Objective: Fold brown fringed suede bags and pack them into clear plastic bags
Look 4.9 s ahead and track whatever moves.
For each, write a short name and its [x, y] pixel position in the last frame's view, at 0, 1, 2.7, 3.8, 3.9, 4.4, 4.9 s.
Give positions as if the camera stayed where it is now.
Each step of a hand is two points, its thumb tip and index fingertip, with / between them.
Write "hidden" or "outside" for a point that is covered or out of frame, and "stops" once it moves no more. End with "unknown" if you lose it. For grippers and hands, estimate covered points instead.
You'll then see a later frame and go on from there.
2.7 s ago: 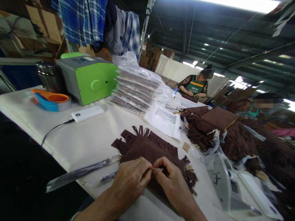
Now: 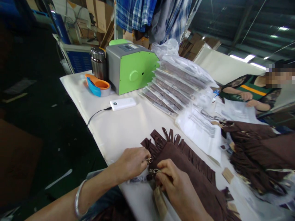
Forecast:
brown paper hang tag with string: [160, 201] [163, 184] hidden hidden hidden hidden hidden
plastic-wrapped wrist strap with clasp: [129, 169] [143, 172] [141, 174] [139, 179] [138, 180] [138, 179] [137, 187]
left hand: [145, 161]/[149, 161] [160, 176]/[164, 167] [142, 176]/[143, 172] [144, 185]/[142, 180] [143, 186]/[141, 182] [144, 187]/[142, 183] [145, 176]/[145, 178]
right hand: [158, 173]/[156, 173] [164, 177]/[162, 179] [165, 175]/[163, 178] [157, 175]/[156, 182] [156, 176]/[155, 182] [155, 176]/[154, 185] [152, 179]/[150, 187]

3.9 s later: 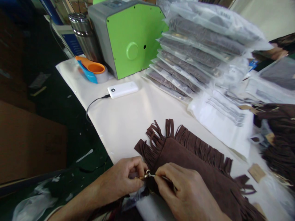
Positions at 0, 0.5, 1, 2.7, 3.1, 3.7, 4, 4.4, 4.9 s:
brown paper hang tag with string: hidden hidden hidden hidden [168, 186] [159, 184] [160, 180] [159, 179] [145, 167]
plastic-wrapped wrist strap with clasp: [136, 180] [136, 181] [132, 192] hidden [116, 198] stops
left hand: [144, 184]/[142, 179] [144, 186]/[142, 181] [146, 173]/[147, 175] unknown

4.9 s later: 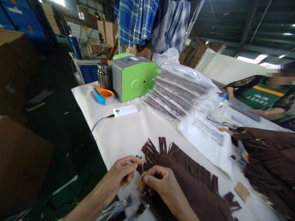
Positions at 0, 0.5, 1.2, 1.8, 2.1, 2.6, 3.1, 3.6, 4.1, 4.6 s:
brown fringed suede bag: [187, 184] [187, 184] [187, 184] [187, 184] [187, 184] [191, 180] [185, 181] [197, 195] stops
brown paper hang tag with string: [143, 181] [146, 170] [113, 168] [130, 165] stops
left hand: [138, 163]/[143, 166] [138, 171]/[142, 164] [113, 154]/[112, 154] [158, 171]/[163, 164] [158, 176]/[162, 168] [160, 149]/[153, 144] [154, 146]/[156, 147] [194, 220]/[190, 219] [175, 190]/[174, 193] [179, 192]/[184, 165]
right hand: [143, 176]/[145, 181] [146, 170]/[146, 173] [189, 190]/[185, 183] [179, 202]/[186, 175] [194, 195]/[202, 175] [176, 145]/[171, 138] [163, 141]/[159, 142] [204, 185]/[202, 189] [189, 161]/[185, 163] [195, 177]/[190, 161]

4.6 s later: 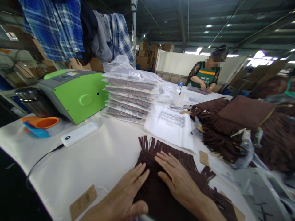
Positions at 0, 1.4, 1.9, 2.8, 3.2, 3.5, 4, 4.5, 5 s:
brown fringed suede bag: [168, 187] [168, 187] [164, 178] [166, 180] [167, 185] [164, 182] [166, 184] stops
left hand: [146, 199]/[147, 166] [135, 147]/[138, 144] [137, 140]/[141, 142] [140, 146]/[142, 147] [148, 170]/[152, 171] [137, 143]/[139, 145] [145, 150]/[147, 150] [141, 155]/[149, 151] [146, 157]/[151, 154]
right hand: [159, 172]/[154, 158] [163, 159]/[158, 155] [153, 143]/[151, 145] [160, 165]/[156, 168] [159, 160]/[152, 153] [156, 163]/[149, 160] [152, 151]/[146, 144] [158, 157]/[156, 159] [154, 159]/[151, 153]

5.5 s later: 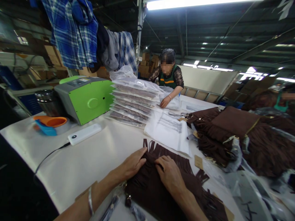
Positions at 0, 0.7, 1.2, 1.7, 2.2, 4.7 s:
brown fringed suede bag: [164, 184] [164, 184] [164, 184] [164, 184] [164, 184] [157, 181]
left hand: [144, 159]/[147, 148] [146, 148]/[151, 143] [150, 161]/[155, 154] [158, 170]/[158, 155] [160, 174]/[161, 157] outside/[196, 214]
right hand: [159, 164]/[155, 166] [157, 187]/[154, 184] [144, 190]/[142, 193] [172, 214]/[166, 204] outside [170, 188]/[169, 171]

